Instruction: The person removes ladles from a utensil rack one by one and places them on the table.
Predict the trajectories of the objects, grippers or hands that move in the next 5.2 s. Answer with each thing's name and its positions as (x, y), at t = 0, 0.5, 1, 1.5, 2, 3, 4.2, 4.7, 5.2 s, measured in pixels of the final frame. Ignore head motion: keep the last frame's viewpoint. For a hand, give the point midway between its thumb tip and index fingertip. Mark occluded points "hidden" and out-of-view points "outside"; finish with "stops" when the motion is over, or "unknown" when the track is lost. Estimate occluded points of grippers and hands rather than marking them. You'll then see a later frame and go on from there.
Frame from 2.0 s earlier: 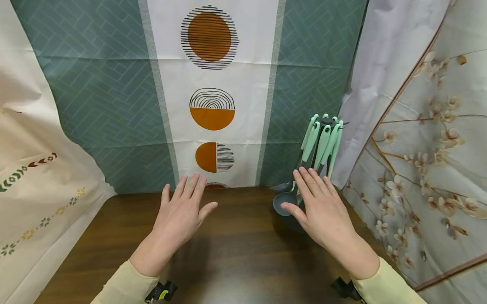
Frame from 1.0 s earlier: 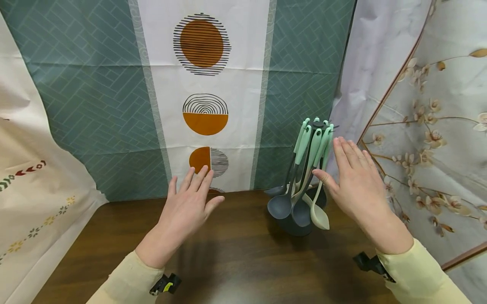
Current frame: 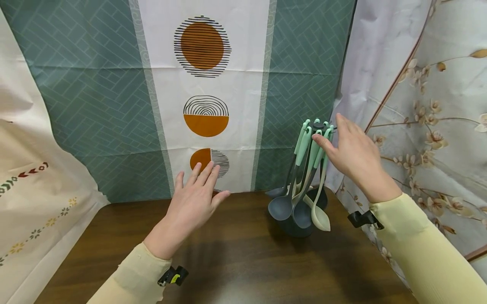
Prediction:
dark utensil rack with hanging ladles: (307, 178) (307, 178) (307, 178) (307, 178) (305, 177) (298, 179) (253, 187) (247, 190) (253, 190)
dark gray ladle with mint handle: (291, 169) (291, 169) (291, 167) (291, 168) (291, 167) (283, 167) (236, 173) (226, 176) (234, 177)
left hand: (221, 180) (221, 178) (227, 171) (244, 167) (257, 166) (261, 170) (232, 176) (226, 180) (237, 183)
right hand: (326, 123) (322, 123) (319, 122) (317, 123) (316, 122) (305, 124) (250, 125) (243, 126) (253, 129)

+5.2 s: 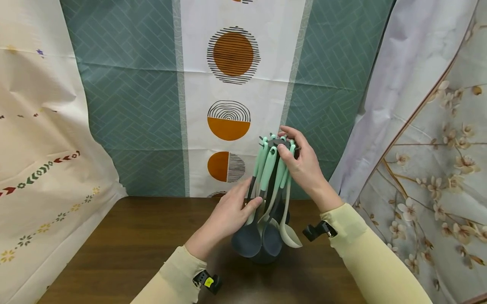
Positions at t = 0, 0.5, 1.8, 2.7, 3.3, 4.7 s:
dark gray ladle with mint handle: (253, 182) (256, 184) (256, 186) (261, 189) (262, 189) (241, 189)
cream ladle with mint handle: (255, 198) (261, 192) (261, 192) (266, 192) stops
left hand: (256, 188) (254, 194) (252, 202) (256, 207) (259, 209) (239, 205)
right hand: (278, 137) (282, 141) (289, 145) (294, 144) (289, 146) (290, 146)

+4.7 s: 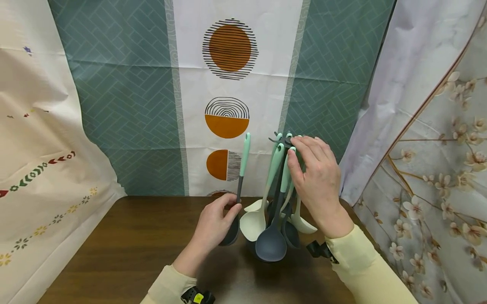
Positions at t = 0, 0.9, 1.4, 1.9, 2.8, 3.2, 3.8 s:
dark gray ladle with mint handle: (240, 188) (214, 198) (198, 200) (187, 206) (161, 224) (160, 225) (146, 230)
left hand: (238, 206) (210, 213) (193, 216) (174, 222) (150, 232) (139, 235) (119, 240)

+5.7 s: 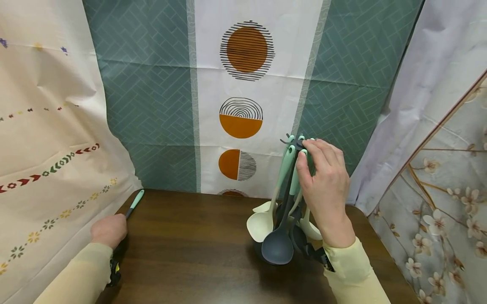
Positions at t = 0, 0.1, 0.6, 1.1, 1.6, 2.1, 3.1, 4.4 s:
dark gray ladle with mint handle: (127, 218) (127, 217) (128, 216) (119, 225) stops

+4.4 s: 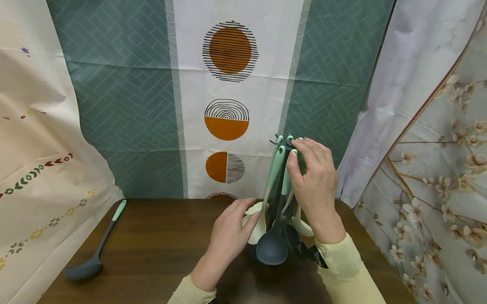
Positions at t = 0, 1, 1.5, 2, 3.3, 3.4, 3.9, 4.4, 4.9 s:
cream ladle with mint handle: (267, 195) (267, 195) (268, 196) (269, 197) (264, 195) (263, 194) (258, 191) (253, 188) (249, 189)
left hand: (255, 208) (264, 210) (266, 214) (266, 215) (262, 213) (261, 213) (257, 211) (253, 209) (249, 208)

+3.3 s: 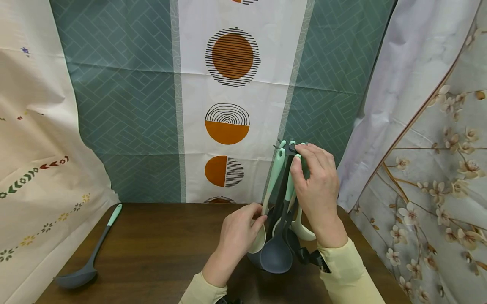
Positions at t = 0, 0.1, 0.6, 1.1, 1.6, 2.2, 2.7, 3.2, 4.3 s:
cream ladle with mint handle: (267, 199) (266, 198) (261, 196) (257, 192) (252, 193) (238, 191) (223, 193) (210, 194) (180, 206)
left hand: (263, 217) (263, 217) (259, 215) (255, 213) (251, 212) (237, 211) (222, 211) (207, 213) (175, 223)

